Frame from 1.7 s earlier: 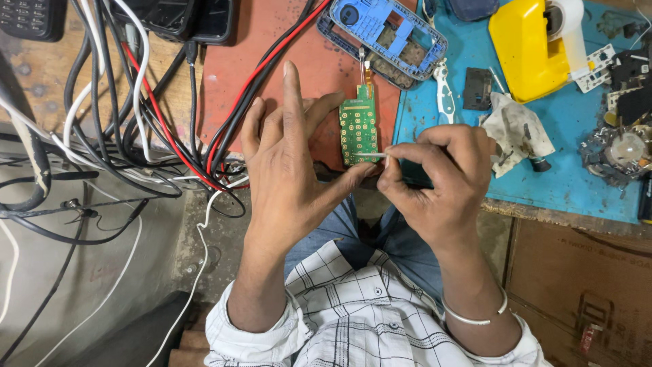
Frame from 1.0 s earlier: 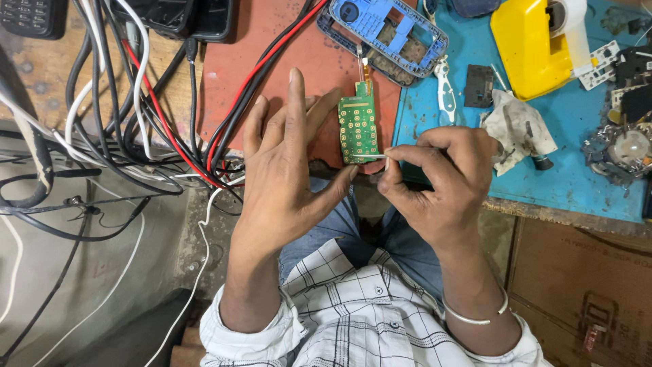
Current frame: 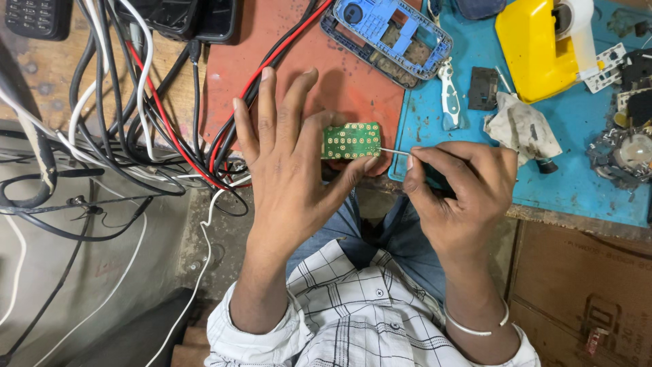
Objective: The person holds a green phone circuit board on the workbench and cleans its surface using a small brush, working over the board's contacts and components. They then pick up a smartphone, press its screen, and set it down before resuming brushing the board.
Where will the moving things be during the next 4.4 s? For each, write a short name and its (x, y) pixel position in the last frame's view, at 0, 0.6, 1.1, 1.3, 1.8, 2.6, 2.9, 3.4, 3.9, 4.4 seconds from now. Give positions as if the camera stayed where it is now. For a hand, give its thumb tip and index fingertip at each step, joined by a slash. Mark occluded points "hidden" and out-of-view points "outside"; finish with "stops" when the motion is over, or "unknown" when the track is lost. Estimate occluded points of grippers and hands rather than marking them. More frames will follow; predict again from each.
thin metal tweezers: (402, 153) (400, 156) (402, 152) (404, 154) (410, 160) (415, 164) (417, 166) (422, 171) (424, 170) (422, 164)
black charging cable: (195, 55) (195, 55) (195, 55) (195, 55) (195, 55) (187, 67) (187, 68) (183, 73) (181, 78) hidden
left hand: (368, 159)/(338, 115) (370, 160)/(333, 119) (372, 161)/(337, 121) (372, 162)/(335, 123) (295, 147)/(254, 118) (207, 62)/(185, 49) (212, 63)/(187, 55) (208, 72)/(189, 66) (186, 77)/(171, 75) (62, 160)/(29, 175)
right hand: (407, 163)/(418, 156) (402, 162)/(414, 154) (404, 166)/(415, 157) (405, 166)/(418, 157) (414, 167)/(427, 162) (415, 171)/(429, 167) (421, 175)/(434, 170) (428, 176)/(441, 173) (429, 175)/(440, 171) (429, 168)/(438, 163)

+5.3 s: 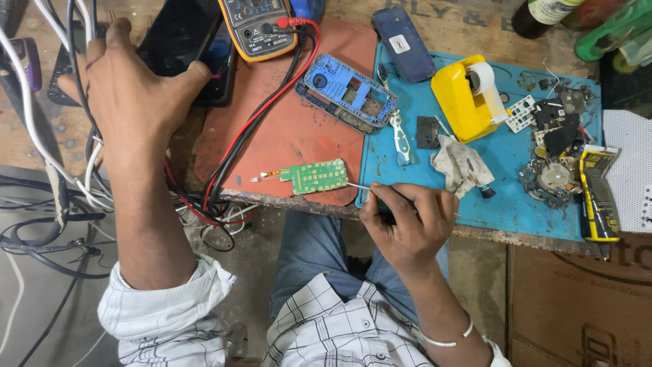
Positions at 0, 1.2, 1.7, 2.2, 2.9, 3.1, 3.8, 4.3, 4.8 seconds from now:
thin metal tweezers: (365, 188) (363, 183) (364, 186) (360, 184) (362, 188) (363, 188) (399, 212) (485, 260) (564, 318)
black smartphone with dark screen: (178, 36) (167, 79) (12, 89) (44, 53) (69, 70) stops
smartphone with blue lock screen: (216, 59) (216, 59) (216, 59) (216, 59) (205, 49) (205, 44) (193, 115) (316, 195) (431, 279)
left hand: (192, 76)/(118, 21) (114, 154)/(117, 102) (11, 78)/outside (83, 77)/(18, 54) (239, 83)/(162, 34) (231, 78)/(162, 38) (238, 165)/(145, 131) (319, 243)/(250, 221) (383, 337)/(395, 270)
right hand: (372, 191)/(376, 186) (370, 187)/(373, 183) (370, 189)/(375, 185) (365, 188)/(371, 184) (368, 191)/(373, 187) (367, 190)/(373, 186) (384, 213)/(404, 171) (456, 210)/(423, 185) (477, 275)/(466, 253)

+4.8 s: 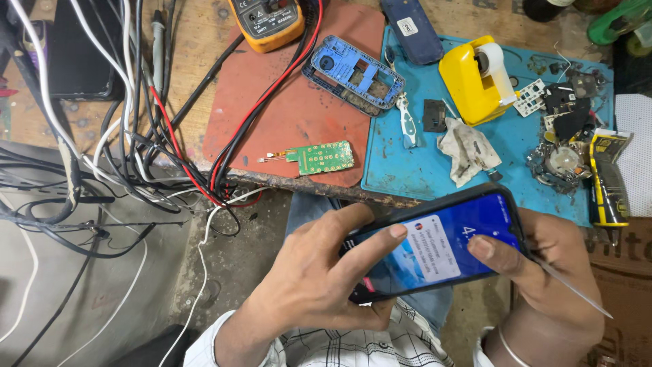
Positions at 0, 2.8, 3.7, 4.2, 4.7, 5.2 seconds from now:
thin metal tweezers: (565, 283) (190, 211) (178, 172) stops
black smartphone with dark screen: (84, 46) hidden (136, 80) (134, 82) (101, 71) (83, 69)
black charging cable: hidden (172, 147) (162, 125) (165, 124) (160, 129) hidden
right hand: (479, 243)/(469, 226) (183, 171)/(193, 154) (164, 143)/(181, 145) (165, 140)/(182, 141) (166, 143)/(185, 144) (186, 149)/(177, 130)

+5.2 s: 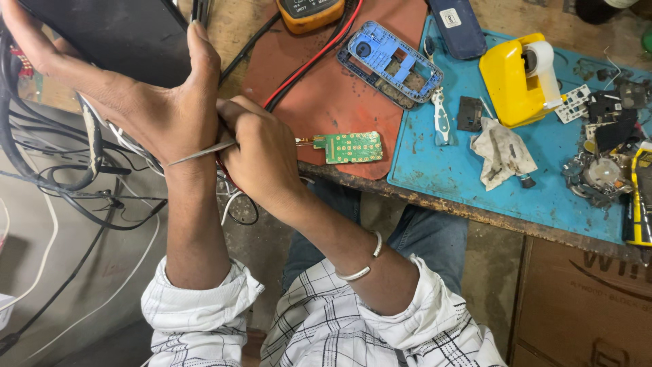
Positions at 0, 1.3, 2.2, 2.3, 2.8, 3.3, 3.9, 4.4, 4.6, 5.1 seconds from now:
thin metal tweezers: (206, 152) (201, 148) (197, 148) (196, 147) (200, 142) (201, 151) (212, 150) (210, 149) (213, 146) (353, 185)
black smartphone with dark screen: (124, 36) (137, 49) (136, 48) (136, 48) (143, 48) (137, 43) (108, 48) (100, 45) (99, 47) (115, 41)
black charging cable: hidden (190, 107) (187, 104) (187, 104) (196, 102) (197, 110) (194, 120) (191, 118) (174, 130) (130, 94)
left hand: (186, 55)/(45, 26) (87, 64)/(74, 12) (63, 65)/(78, 19) (67, 65)/(79, 19) (88, 69)/(92, 27) (90, 70)/(98, 31) (72, 99)/(60, 44) (66, 103)/(52, 46) (56, 99)/(48, 46) (42, 6)/(90, 15)
right hand: (216, 129)/(209, 109) (193, 114)/(209, 107) (188, 111)/(204, 105) (188, 111)/(205, 106) (196, 108)/(214, 112) (194, 116)/(212, 111) (172, 136)/(211, 93) (165, 133)/(204, 87) (174, 126)/(206, 80) (389, 193)/(325, 117)

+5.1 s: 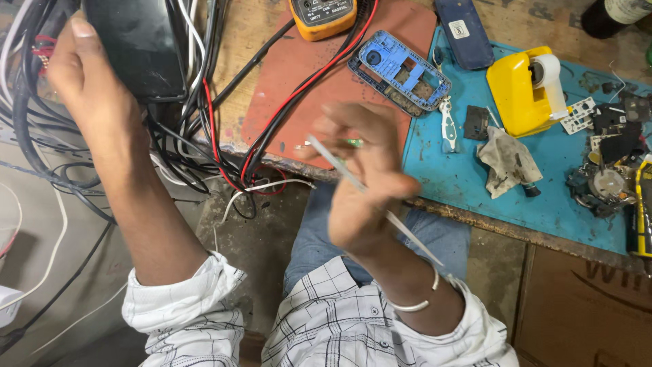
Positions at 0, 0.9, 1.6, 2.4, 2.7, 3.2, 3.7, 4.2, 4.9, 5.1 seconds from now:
green phone circuit board: (354, 144) (354, 144) (354, 144) (363, 145) (373, 141) (371, 135) stops
thin metal tweezers: (367, 191) (434, 187) (435, 184) (436, 184) (392, 187) (392, 169) (390, 172) (389, 169) (405, 169) (400, 169)
black smartphone with dark screen: (138, 46) (151, 43) (151, 19) (163, 24) stops
left hand: (73, 12)/(116, 22) (105, 5)/(124, 8) outside (356, 163)/(342, 123) (370, 165)/(349, 132) (368, 162)/(348, 127) (367, 157)/(348, 126) stops
right hand: (404, 199)/(339, 124) (407, 167)/(417, 156) (413, 170)/(422, 150) (403, 163)/(411, 152) (378, 172)/(384, 155) (370, 160)/(375, 140) (372, 161)/(378, 141) (364, 164)/(369, 142) (374, 157)/(384, 135) (373, 159)/(384, 136)

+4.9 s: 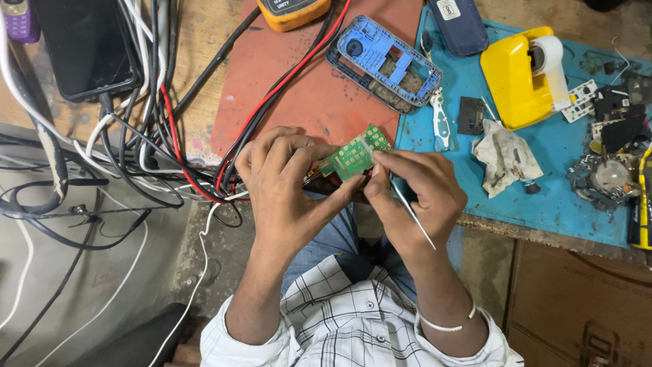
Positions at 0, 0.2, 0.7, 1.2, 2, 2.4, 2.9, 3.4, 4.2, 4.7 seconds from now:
thin metal tweezers: (400, 196) (394, 196) (391, 204) (404, 190) (404, 190) (419, 183) (409, 208) (392, 213) (402, 216) (415, 203)
right hand: (364, 182)/(375, 158) (363, 184)/(375, 160) (362, 184)/(371, 162) (369, 178)/(376, 157) (375, 177)/(380, 156) (391, 167)/(399, 149) (380, 191)/(385, 174) (376, 194)/(382, 179) (377, 192)/(387, 171) (378, 194)/(386, 173)

